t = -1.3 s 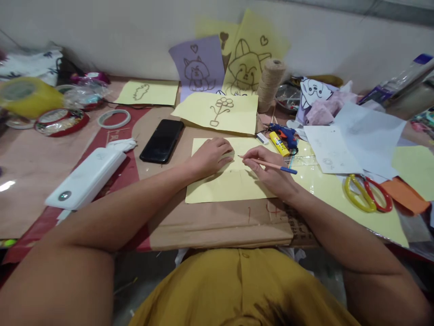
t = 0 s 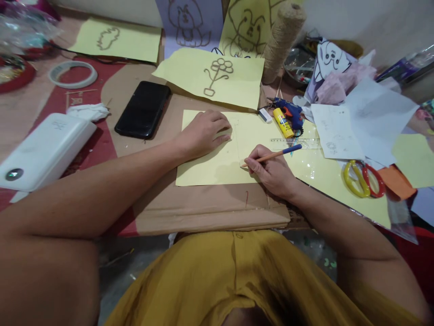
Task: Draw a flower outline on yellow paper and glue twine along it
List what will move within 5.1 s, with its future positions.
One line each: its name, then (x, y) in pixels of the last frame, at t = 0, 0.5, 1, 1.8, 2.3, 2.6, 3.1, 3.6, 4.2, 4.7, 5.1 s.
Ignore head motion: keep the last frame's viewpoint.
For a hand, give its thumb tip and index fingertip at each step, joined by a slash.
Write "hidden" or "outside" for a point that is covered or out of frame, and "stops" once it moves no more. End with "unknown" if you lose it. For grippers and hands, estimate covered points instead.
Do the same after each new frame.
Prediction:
orange pencil with blue end: (271, 157) (271, 156) (270, 157) (286, 145) (279, 148) (277, 147) (283, 143) (282, 147) (251, 176) (247, 179) (260, 172)
left hand: (229, 137)/(231, 134) (223, 127)/(229, 126) (222, 127)/(228, 125) (217, 126)/(224, 123) (229, 138)/(227, 141) (229, 142)/(226, 147) (214, 115)/(213, 121) (215, 118)/(214, 119) (204, 109)/(205, 105) (199, 102)/(199, 99) (185, 79)/(188, 90)
right hand: (242, 158)/(249, 166) (240, 158)/(249, 166) (239, 158)/(249, 166) (258, 138)/(258, 147) (253, 142)/(254, 144) (252, 143)/(253, 144) (257, 137)/(257, 147) (258, 137)/(251, 141) (231, 180)/(229, 170) (232, 170)/(231, 176) (239, 164)/(237, 169)

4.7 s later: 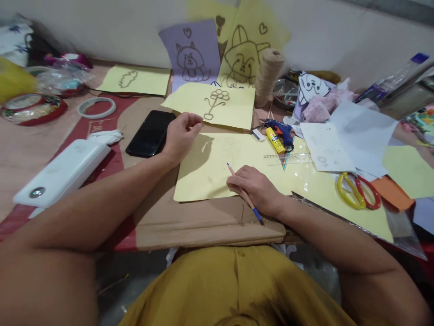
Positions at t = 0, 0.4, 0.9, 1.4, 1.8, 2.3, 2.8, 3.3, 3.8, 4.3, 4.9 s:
orange pencil with blue end: (244, 193) (255, 186) (318, 156) (322, 159) (326, 148) (320, 140) (288, 146) (278, 157) (262, 165) stops
plain yellow paper sheet: (228, 166) (225, 164) (298, 82) (294, 93) (236, 118) (216, 169) (225, 171) stops
left hand: (200, 126)/(200, 123) (189, 109)/(191, 116) (191, 102)/(210, 109) (231, 121)/(234, 124) (210, 114)/(207, 118) (221, 144)/(222, 131) (237, 195)/(252, 174) (246, 203)/(255, 174) (246, 195)/(249, 166) (245, 188)/(244, 164) (244, 187)/(244, 163)
right hand: (230, 185)/(229, 191) (235, 179)/(233, 183) (289, 137)/(293, 132) (306, 132)/(292, 120) (312, 123)/(310, 124) (299, 120)/(295, 124) (274, 132)/(270, 135) (263, 141)/(258, 141) (248, 156)/(244, 155) stops

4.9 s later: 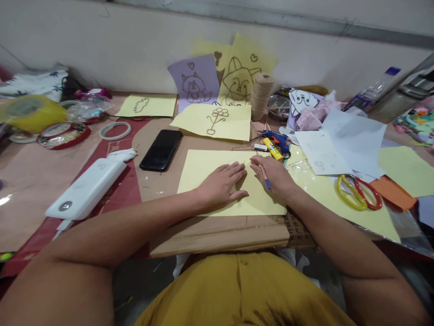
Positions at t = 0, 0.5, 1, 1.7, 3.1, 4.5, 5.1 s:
orange pencil with blue end: (264, 172) (264, 173) (264, 173) (265, 174) (274, 156) (318, 145) (308, 170)
right hand: (251, 165)/(248, 164) (252, 165)/(249, 163) (252, 165)/(249, 163) (252, 165)/(249, 163) (267, 148)/(261, 146) (304, 136)/(303, 135) (295, 168)/(288, 162)

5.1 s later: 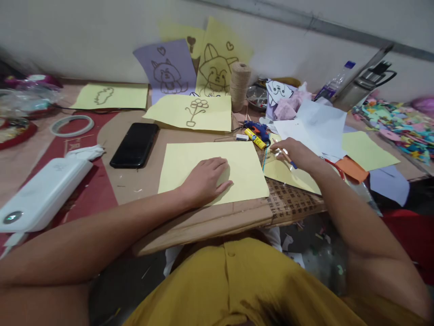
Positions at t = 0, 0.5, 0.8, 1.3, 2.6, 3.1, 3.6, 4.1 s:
orange pencil with blue end: (286, 157) (323, 122) (264, 139) (240, 145) (239, 154) stops
clear plastic ruler: (276, 153) (314, 93) (248, 123) (224, 154) (210, 174) stops
left hand: (230, 181)/(228, 166) (231, 179)/(230, 168) (234, 154)/(228, 155) (223, 152)/(216, 156) (219, 188)/(220, 169) (216, 169)/(217, 172) stops
right hand: (275, 156)/(269, 151) (289, 120)/(296, 120) (234, 136)/(242, 136) (216, 146)/(223, 148) (220, 147)/(223, 151) (220, 148)/(222, 151) stops

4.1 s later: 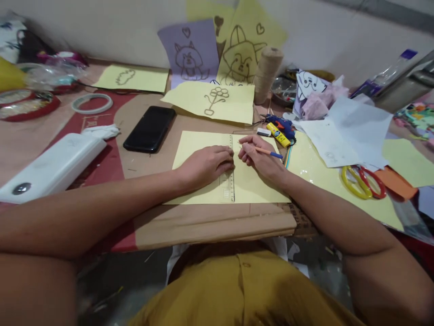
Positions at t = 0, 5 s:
orange pencil with blue end: (262, 150) (263, 174)
right hand: (240, 142)/(240, 144) (235, 176)/(244, 184)

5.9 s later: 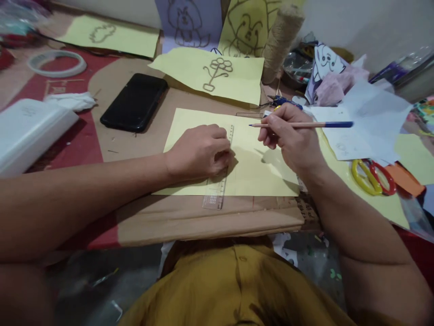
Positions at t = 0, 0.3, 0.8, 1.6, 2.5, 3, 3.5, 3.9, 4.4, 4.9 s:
orange pencil with blue end: (302, 125) (281, 132) (275, 134) (276, 132) (260, 114) (260, 111) (262, 110) (262, 113) (280, 130) (279, 140)
clear plastic ruler: (220, 167) (207, 176) (193, 185) (198, 179) (199, 182) (199, 180) (200, 177) (199, 174) (201, 170) (199, 171)
left hand: (229, 152)/(223, 159) (231, 153)/(214, 164) (227, 147)/(226, 148) (222, 141)/(222, 142) (224, 143)/(221, 140) (221, 138)/(222, 139) (219, 136)/(222, 138) stops
right hand: (263, 112)/(267, 128) (250, 122)/(256, 132) (247, 126)/(251, 134) (246, 123)/(251, 128) (239, 103)/(243, 112) (242, 104)/(246, 114) (243, 104)/(246, 114) (241, 105)/(245, 114) (252, 115)/(258, 130) (248, 137)/(253, 146)

